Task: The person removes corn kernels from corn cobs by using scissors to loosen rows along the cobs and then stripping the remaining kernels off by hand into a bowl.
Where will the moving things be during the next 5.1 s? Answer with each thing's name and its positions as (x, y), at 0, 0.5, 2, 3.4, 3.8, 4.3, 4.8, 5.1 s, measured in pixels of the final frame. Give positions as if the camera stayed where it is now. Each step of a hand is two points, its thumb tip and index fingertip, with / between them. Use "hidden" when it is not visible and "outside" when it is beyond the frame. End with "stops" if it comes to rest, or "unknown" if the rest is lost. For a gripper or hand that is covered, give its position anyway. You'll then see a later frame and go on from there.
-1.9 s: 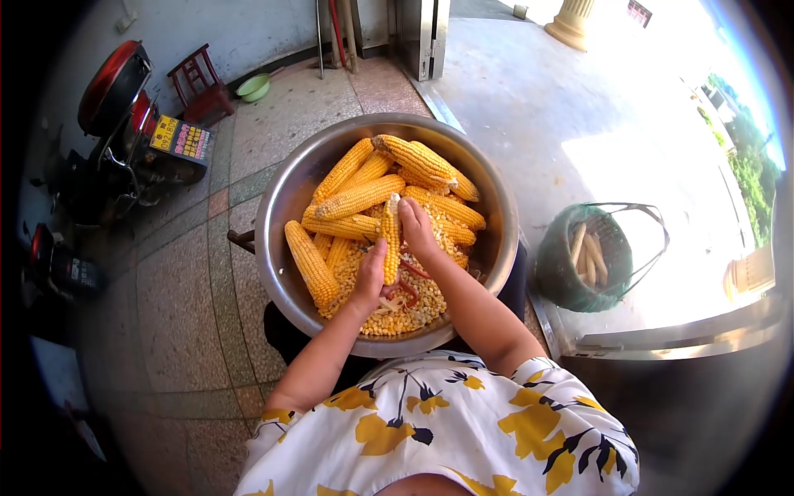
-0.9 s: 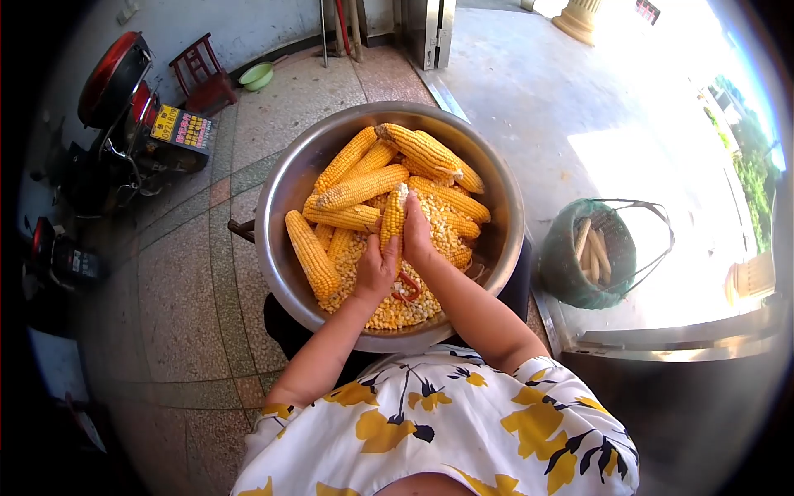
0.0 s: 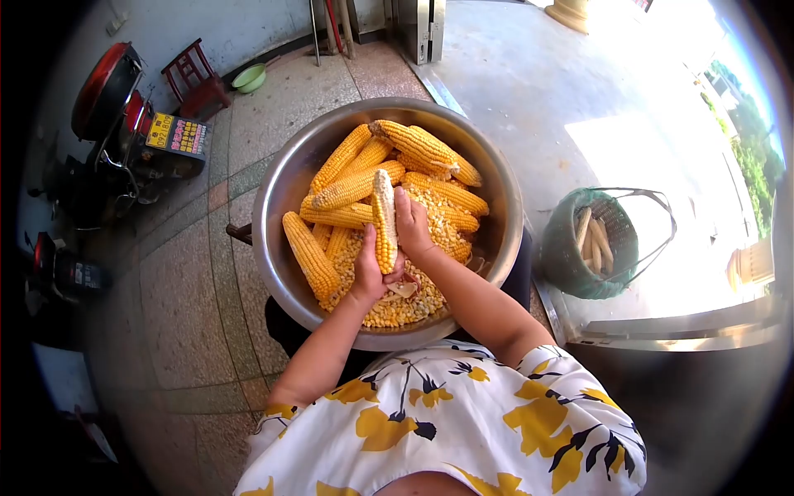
yellow corn cob: (385, 222) (373, 214) (369, 216) (393, 225) (399, 231) (382, 228) (398, 231) (387, 232)
left hand: (369, 226)/(402, 235) (371, 225)/(379, 217) (373, 224)/(367, 215) (379, 230)/(395, 247) (402, 243)/(396, 240) (364, 226)/(389, 241) (397, 243)/(390, 232) (372, 230)/(391, 241)
right hand: (400, 189)/(386, 210) (383, 199)/(373, 224) (390, 192)/(368, 205) (416, 172)/(398, 185) (402, 182)/(402, 194) (397, 191)/(392, 179) (413, 179)/(407, 192) (405, 185)/(399, 189)

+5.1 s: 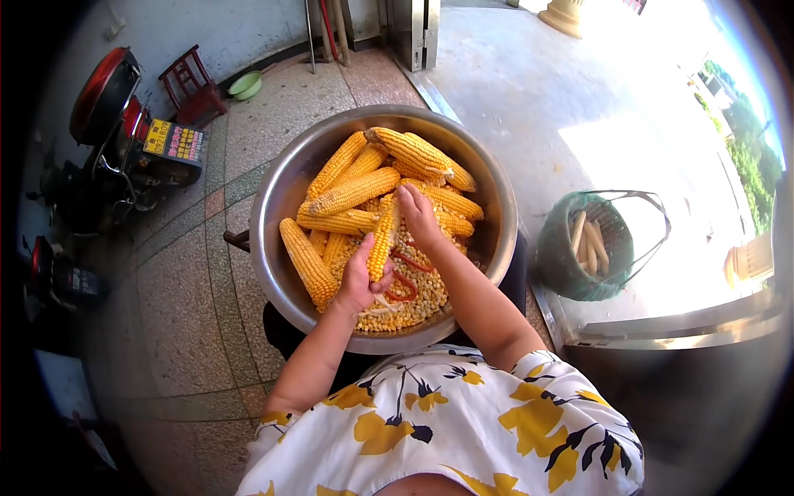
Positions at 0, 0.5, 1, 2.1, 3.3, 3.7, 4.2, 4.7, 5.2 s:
yellow corn cob: (383, 237) (399, 238) (392, 230) (375, 225) (358, 222) (363, 222) (354, 222) (351, 215) (360, 215)
left hand: (369, 235)/(388, 246) (391, 243)/(402, 249) (393, 241)/(390, 229) (358, 229)/(379, 239) (347, 223)/(375, 228) (348, 227)/(370, 222) (342, 229)/(362, 220) (351, 228)/(367, 223) (364, 228)/(365, 224)
right hand: (400, 190)/(395, 194) (416, 184)/(407, 197) (412, 188)/(394, 200) (376, 203)/(370, 207) (370, 215)/(358, 230) (370, 215)/(367, 223) (365, 217)/(358, 227) (363, 220)/(359, 225) (369, 213)/(360, 231)

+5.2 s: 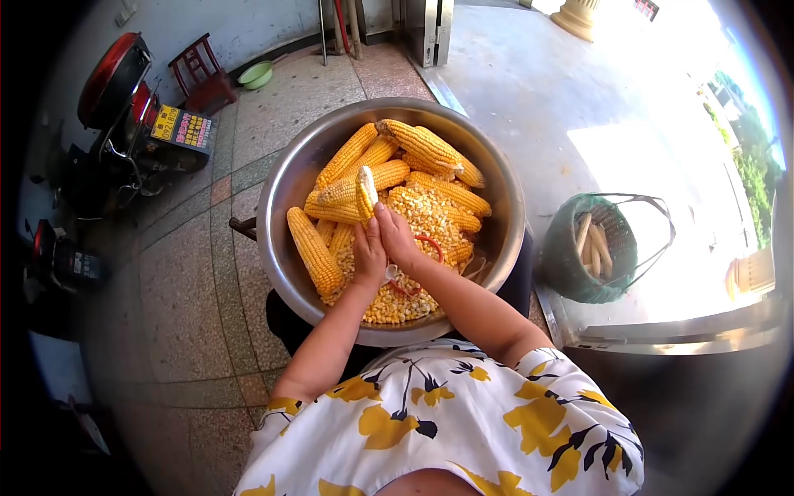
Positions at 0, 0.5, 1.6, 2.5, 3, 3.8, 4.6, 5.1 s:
yellow corn cob: (368, 206) (376, 211) (397, 216) (387, 217) (400, 221) (399, 224) stops
left hand: (372, 218)/(373, 215) (378, 221)/(375, 219) (383, 218)/(404, 231) (347, 213)/(357, 222) (400, 238)/(392, 244) (398, 237)/(391, 248) (407, 242)/(397, 249) (405, 241)/(394, 249)
right hand: (378, 204)/(368, 222) (392, 190)/(377, 195) (399, 186)/(393, 197) (410, 183)/(398, 196) (416, 174)/(401, 199) (410, 175)/(399, 197) (412, 187)/(406, 191) (411, 181)/(402, 189)

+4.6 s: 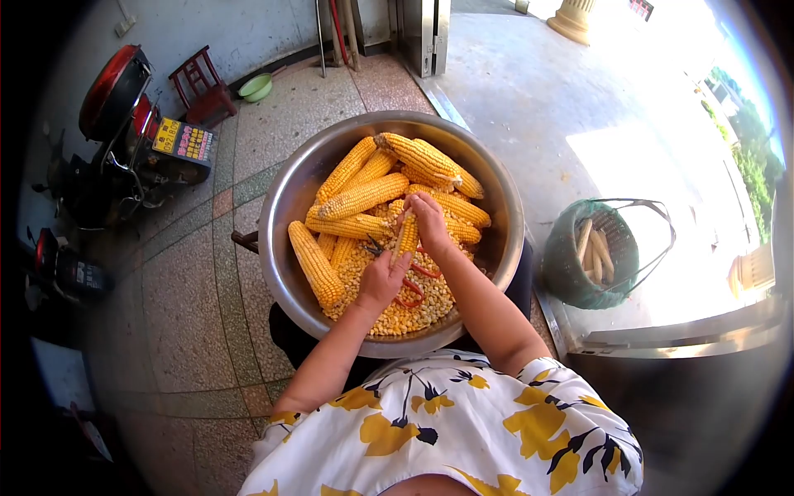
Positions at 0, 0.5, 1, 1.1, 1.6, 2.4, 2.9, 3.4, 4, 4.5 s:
yellow corn cob: (406, 241) (405, 239) (400, 240) (404, 242) (388, 239) (391, 239) (402, 240) (388, 233) (387, 232) (400, 241)
left hand: (407, 256)/(397, 262) (405, 254)/(394, 262) (400, 253)/(394, 267) (403, 254)/(396, 267) (373, 237)/(393, 260) (378, 238)/(393, 265) (403, 255)/(390, 262) (385, 241)/(388, 248) (380, 242)/(390, 238) (394, 250)/(405, 251)
right hand: (410, 200)/(405, 204) (409, 194)/(401, 202) (400, 206)/(396, 209) (400, 204)/(396, 209) (401, 205)/(389, 187) (405, 206)/(394, 196) (410, 193)/(399, 206) (396, 199)/(381, 224) (401, 202)/(389, 221) (418, 198)/(408, 226)

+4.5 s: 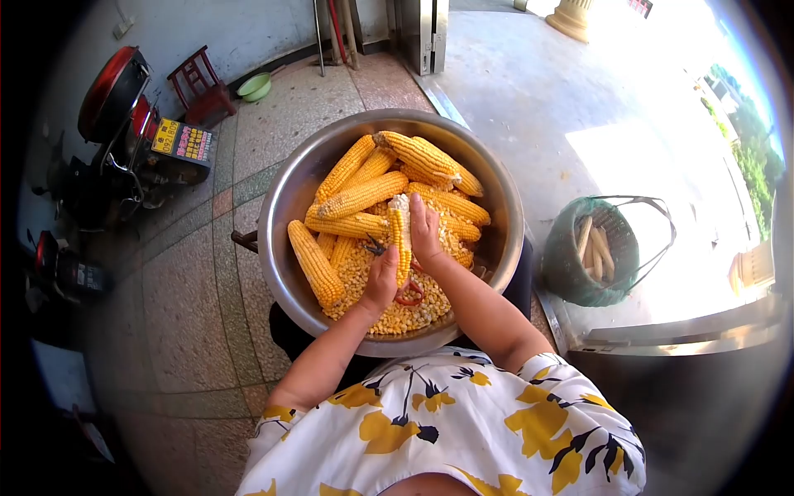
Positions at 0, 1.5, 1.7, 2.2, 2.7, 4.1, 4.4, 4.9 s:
yellow corn cob: (399, 239) (373, 235) (360, 231) (371, 233) (367, 227) (407, 238) (396, 235) (407, 234)
left hand: (393, 249)/(404, 250) (357, 233)/(389, 241) (351, 227)/(383, 237) (361, 229)/(387, 232) (352, 228)/(379, 226) (397, 243)/(412, 263) (386, 238)/(402, 261) (406, 247)/(406, 253)
right hand: (417, 197)/(407, 225) (378, 218)/(381, 228) (380, 215)/(372, 234) (375, 222)/(382, 210) (364, 230)/(376, 208) (416, 189)/(404, 198) (411, 188)/(395, 195) (427, 189)/(407, 208)

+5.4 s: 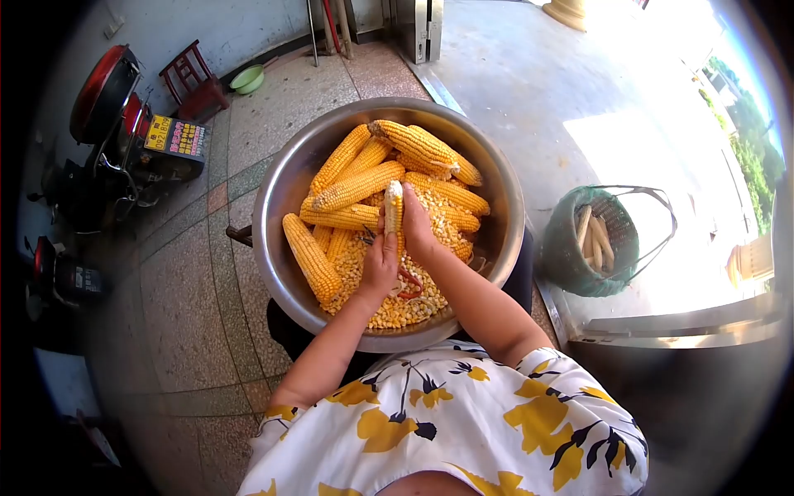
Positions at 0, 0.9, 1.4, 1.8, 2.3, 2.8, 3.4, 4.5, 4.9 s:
yellow corn cob: (393, 219) (370, 220) (374, 221) (405, 223) (392, 221) (370, 216) (360, 218) (459, 208) (610, 228)
left hand: (392, 233)/(395, 225) (367, 226)/(389, 234) (371, 225)/(389, 238) (411, 244)/(400, 242) (394, 234)/(397, 244) (361, 221)/(381, 225) (349, 221)/(373, 229) (393, 234)/(406, 238) (387, 237)/(390, 239)
right hand: (408, 184)/(385, 203) (388, 194)/(370, 217) (389, 195)/(381, 206) (427, 179)/(403, 195) (390, 195)/(397, 182) (371, 217)/(377, 189) (360, 237)/(372, 194) (468, 182)/(458, 180) (626, 216)/(621, 217)

